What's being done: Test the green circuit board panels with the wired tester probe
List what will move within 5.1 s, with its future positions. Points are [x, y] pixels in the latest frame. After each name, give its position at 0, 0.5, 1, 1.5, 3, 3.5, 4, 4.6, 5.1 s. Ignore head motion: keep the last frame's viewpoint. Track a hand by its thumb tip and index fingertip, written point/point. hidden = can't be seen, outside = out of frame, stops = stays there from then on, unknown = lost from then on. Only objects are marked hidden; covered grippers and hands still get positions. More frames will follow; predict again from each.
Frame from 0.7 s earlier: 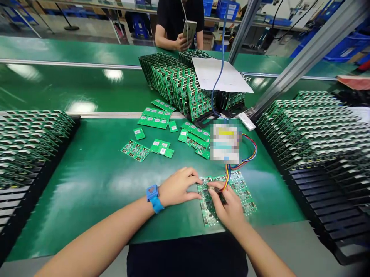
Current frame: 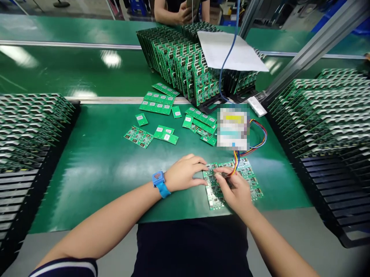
tester probe with multicolored wires: [227, 177] [228, 178] [231, 186] [228, 187] [229, 189] [228, 189] [228, 190] [229, 189] [232, 189]
green two-label circuit board: [164, 133] [164, 133] [164, 133] [164, 133] [164, 133] [164, 133] [184, 137] stops
small green one-label circuit board: [171, 138] [171, 138] [171, 138] [171, 138] [171, 138] [171, 138] [196, 146] stops
small green one-label circuit board: [141, 119] [141, 119] [141, 119] [141, 119] [141, 119] [141, 119] [146, 117] [151, 118] [155, 118]
green four-label circuit strip: [155, 108] [155, 108] [155, 108] [155, 108] [155, 108] [155, 108] [155, 108] [166, 109] [163, 110]
left hand: [209, 186]/[210, 171] [209, 186]/[209, 170] [209, 186]/[209, 170] [209, 186]/[209, 170] [209, 186]/[209, 170] [200, 166]/[194, 145] [179, 117]/[169, 105] [173, 106]/[166, 96] [207, 191]/[209, 177]
right hand: [219, 177]/[216, 171] [220, 178]/[217, 172] [223, 187]/[221, 182] [221, 189]/[219, 181] [222, 190]/[219, 182] [221, 190]/[218, 183] [221, 192]/[219, 185] [223, 191]/[219, 184] [226, 191]/[223, 184]

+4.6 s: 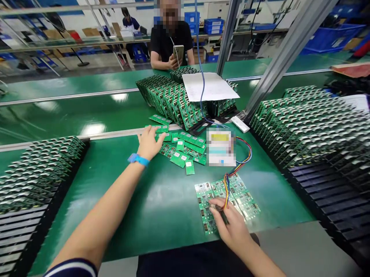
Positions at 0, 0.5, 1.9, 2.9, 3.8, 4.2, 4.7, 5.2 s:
tester probe with multicolored wires: [220, 209] [222, 208] [223, 221] [223, 220] [224, 221] [223, 221] [222, 218] [232, 200]
left hand: [165, 135]/[159, 128] [201, 213]/[202, 197] [205, 220]/[203, 199] [205, 209]/[204, 196] [214, 209]/[220, 200] [214, 209]/[221, 200] [214, 209]/[220, 199] [210, 212]/[215, 202]
right hand: [214, 211]/[210, 204] [217, 211]/[213, 204] [218, 223]/[213, 215] [219, 223]/[213, 214] [219, 224]/[213, 215] [219, 223]/[214, 215] [218, 222]/[213, 215] [225, 202]/[223, 194]

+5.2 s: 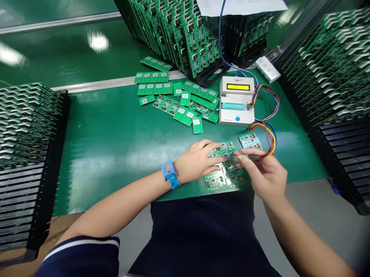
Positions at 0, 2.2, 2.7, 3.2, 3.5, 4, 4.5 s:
tester probe with multicolored wires: [250, 158] hidden hidden hidden [236, 146] [237, 147] [244, 156]
long green circuit panel, components up: [216, 168] [216, 170] [216, 170] [216, 170] [216, 170] [229, 173] [228, 169]
left hand: [220, 170]/[225, 160] outside [15, 171]/[7, 169] outside [4, 166]/outside [216, 173]/[217, 162] [219, 174]/[219, 161]

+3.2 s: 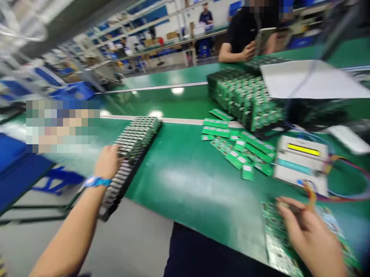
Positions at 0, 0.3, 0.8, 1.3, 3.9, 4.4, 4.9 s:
tester probe with multicolored wires: hidden [300, 212] [301, 214] [312, 231] [340, 246] [306, 227] [305, 229]
long green circuit panel, components up: [279, 239] [279, 239] [289, 239] [287, 234] [326, 259] [290, 238] [290, 238]
left hand: [128, 153]/[127, 152] [137, 154]/[140, 140] [267, 232]/[270, 219] [270, 236]/[271, 219] [274, 234]/[295, 237] [266, 229]/[279, 223] [265, 224]/[278, 221]

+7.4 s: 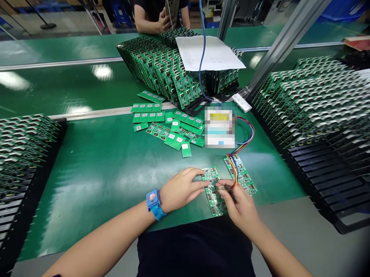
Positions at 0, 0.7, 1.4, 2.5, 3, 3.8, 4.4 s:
tester probe with multicolored wires: [228, 188] [229, 188] [228, 189] [229, 190] [229, 190] [234, 195] [230, 199]
left hand: [203, 191]/[210, 184] [224, 153]/[222, 142] [205, 192]/[209, 179] [212, 185]/[216, 168] [214, 202]/[213, 169] [211, 198]/[210, 169] [212, 198]/[211, 169]
right hand: [222, 191]/[218, 185] [224, 192]/[219, 187] [223, 191]/[219, 185] [224, 192]/[220, 186] [224, 192]/[219, 186] [228, 198]/[226, 189] [225, 201]/[222, 194]

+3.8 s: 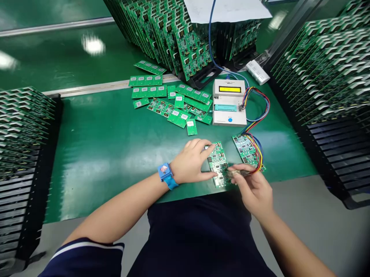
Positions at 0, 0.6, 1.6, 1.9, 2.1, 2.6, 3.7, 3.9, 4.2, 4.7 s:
tester probe with multicolored wires: [242, 172] [238, 176] [236, 177] [236, 175] [236, 177] [236, 177] [238, 176] [239, 173] [252, 176] [246, 147]
long green circuit panel, components up: [220, 165] [219, 165] [218, 168] [217, 167] [217, 167] [217, 167] [218, 166] [218, 163] [221, 169] [213, 173]
long green circuit panel, components up: [250, 155] [250, 155] [250, 155] [250, 155] [250, 155] [250, 155] [250, 155] [250, 155] [252, 155] [235, 175]
short green circuit panel, components up: [160, 107] [160, 107] [160, 107] [160, 107] [160, 107] [163, 120] stops
green two-label circuit board: [179, 118] [179, 118] [179, 118] [179, 118] [179, 118] [183, 127] stops
small green one-label circuit board: [191, 127] [191, 127] [191, 127] [191, 127] [191, 127] [197, 133] [201, 133] stops
green four-label circuit strip: [149, 92] [149, 92] [149, 92] [154, 92] [156, 94] [154, 104] [148, 103] stops
green four-label circuit strip: [146, 80] [146, 80] [146, 80] [143, 80] [145, 83] [152, 93] [147, 90] stops
green four-label circuit strip: [150, 68] [150, 68] [150, 68] [151, 67] [152, 70] [145, 80] [146, 77] stops
left hand: [217, 175]/[218, 147] [218, 175]/[218, 147] [216, 169]/[213, 143] [156, 76]/[150, 63] [158, 73]/[153, 64] [152, 80]/[148, 78] [215, 175]/[219, 168] [216, 167]/[222, 163] [238, 162]/[248, 158] [222, 195]/[233, 176]
right hand: [236, 175]/[234, 167] [232, 178]/[229, 171] [228, 181]/[226, 171] [228, 181]/[226, 171] [228, 181]/[226, 171] [229, 181]/[227, 171] [232, 179]/[227, 172] [233, 178]/[228, 171] [246, 177]/[244, 170] [239, 148]/[238, 142]

